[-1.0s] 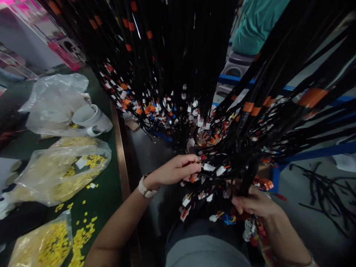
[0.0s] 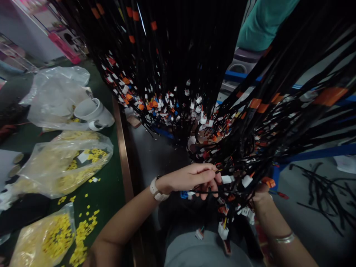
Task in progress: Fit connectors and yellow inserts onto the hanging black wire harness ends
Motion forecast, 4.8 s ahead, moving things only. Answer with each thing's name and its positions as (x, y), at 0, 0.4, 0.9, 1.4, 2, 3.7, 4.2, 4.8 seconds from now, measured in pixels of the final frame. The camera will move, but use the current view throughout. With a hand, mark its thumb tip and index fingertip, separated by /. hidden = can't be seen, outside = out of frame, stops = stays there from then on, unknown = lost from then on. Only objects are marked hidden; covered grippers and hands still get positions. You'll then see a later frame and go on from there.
black wire harness bundle: (249, 148) (248, 147) (247, 145) (248, 144) (246, 145) (246, 146) (247, 144) (243, 141)
red connector: hidden (205, 172) (204, 170) (209, 171) (203, 163) (206, 177) (215, 174) (216, 172)
blue connector: (184, 194) (183, 199) (181, 194) (182, 187) (179, 182) (187, 200) (186, 193) (202, 189)
left hand: (218, 172)/(219, 183) (207, 160)/(217, 176) (207, 163)/(217, 167) (210, 171)/(213, 163) (207, 165)/(211, 161) (211, 169)/(213, 174) (212, 167)/(221, 168) (168, 172)/(173, 165)
right hand: (245, 171)/(243, 184) (240, 173)/(235, 183) (231, 166)/(229, 174) (230, 165)/(228, 173) (233, 168)/(232, 179) (227, 174)/(232, 164) (229, 165)/(213, 158) (215, 166)/(210, 162)

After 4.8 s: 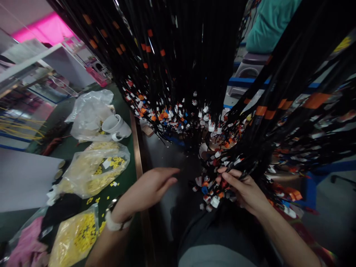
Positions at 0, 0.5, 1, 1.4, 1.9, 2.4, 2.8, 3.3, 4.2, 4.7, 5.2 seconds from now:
red connector: (225, 180) (222, 185) (226, 185) (225, 184) (226, 184) (226, 184) (224, 184) (223, 183) (218, 176) (221, 173) (220, 171)
small yellow insert: hidden hidden hidden hidden hidden hidden hidden hidden (136, 187) (209, 170) (211, 174)
left hand: (176, 179)/(181, 172) (111, 192)/(113, 190) (118, 191)/(117, 193) (119, 213)/(112, 211) (114, 209)/(110, 217) (109, 222)/(109, 220) (107, 221)/(109, 221) (108, 220)/(110, 222) (136, 192)/(136, 186) (210, 171)/(211, 169) (211, 171)/(211, 172)
right hand: (223, 174)/(218, 170) (227, 180)/(220, 170) (227, 179)/(223, 174) (225, 175)/(221, 174) (225, 174)/(221, 174) (225, 175)/(221, 173) (227, 178)/(221, 173) (226, 181)/(220, 172) (221, 174)/(217, 170) (224, 172)/(221, 169) (223, 170)/(220, 167)

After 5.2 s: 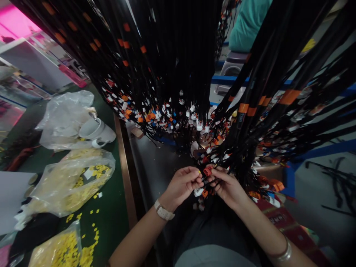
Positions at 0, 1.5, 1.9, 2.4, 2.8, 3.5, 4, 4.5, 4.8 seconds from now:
small yellow insert: (200, 175) hidden hidden hidden hidden (208, 178) (210, 172) stops
left hand: (200, 172)/(200, 172) (209, 177)/(206, 175) (207, 176)/(204, 175) (205, 176)/(207, 169) (203, 175)/(204, 169) (209, 179)/(209, 171) (210, 180)/(208, 178) (209, 179)/(206, 181) (209, 178)/(208, 178)
right hand: (212, 170)/(208, 167) (210, 175)/(209, 166) (209, 176)/(207, 168) (207, 176)/(205, 165) (207, 177)/(209, 169) (209, 175)/(207, 170) (210, 176)/(206, 171) stops

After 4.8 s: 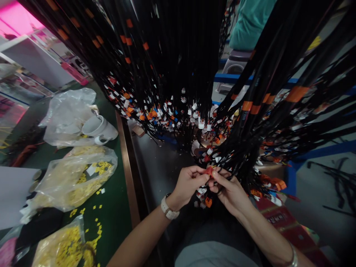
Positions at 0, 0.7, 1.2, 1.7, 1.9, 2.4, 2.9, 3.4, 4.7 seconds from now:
red connector: (209, 171) (211, 162) stops
white connector: hidden (204, 195) (203, 183) (207, 179) (207, 176) stops
small yellow insert: hidden hidden hidden hidden hidden (196, 171) (194, 171) (194, 175) (204, 175)
left hand: (211, 175)/(209, 176) (202, 179)/(203, 190) (204, 187)/(203, 190) (204, 174)/(201, 180) (199, 176)/(197, 168) (196, 167)/(200, 168) (197, 169)/(202, 167) (197, 169)/(200, 168) (205, 175)/(205, 175)
right hand: (213, 172)/(210, 171) (222, 169)/(217, 168) (222, 169)/(216, 166) (209, 179)/(206, 174) (212, 176)/(208, 171) stops

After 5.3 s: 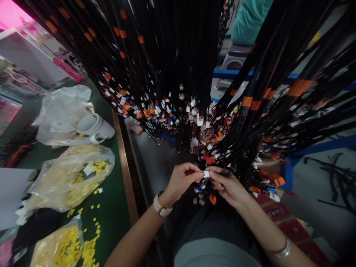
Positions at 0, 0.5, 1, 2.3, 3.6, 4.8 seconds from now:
white connector: (206, 174) (206, 174) (205, 176) (208, 176) (203, 165) hidden
blue connector: (202, 188) (202, 188) (202, 188) (202, 188) (196, 186) (211, 177)
left hand: (205, 174)/(202, 174) (204, 174)/(206, 169) (207, 176)/(208, 169) (207, 176)/(209, 172) (202, 182)/(200, 186) (207, 175)/(204, 173)
right hand: (210, 173)/(207, 170) (211, 173)/(207, 170) (210, 174)/(207, 172) (213, 175)/(210, 173) (220, 187)/(213, 165) (209, 185)/(215, 179)

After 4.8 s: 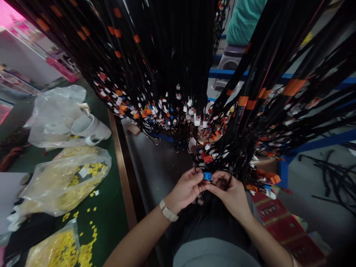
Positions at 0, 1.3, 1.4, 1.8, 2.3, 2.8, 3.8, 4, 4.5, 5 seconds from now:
left hand: (204, 175)/(202, 173) (202, 174)/(203, 172) (202, 174)/(203, 171) (204, 175)/(204, 173) (201, 172)/(201, 170) (203, 176)/(205, 176) (206, 181)/(204, 173) stops
right hand: (207, 184)/(213, 179) (207, 179)/(206, 172) (207, 179)/(206, 172) (207, 179)/(206, 173) (207, 178)/(206, 172) (208, 180)/(206, 174) (207, 182)/(205, 177) stops

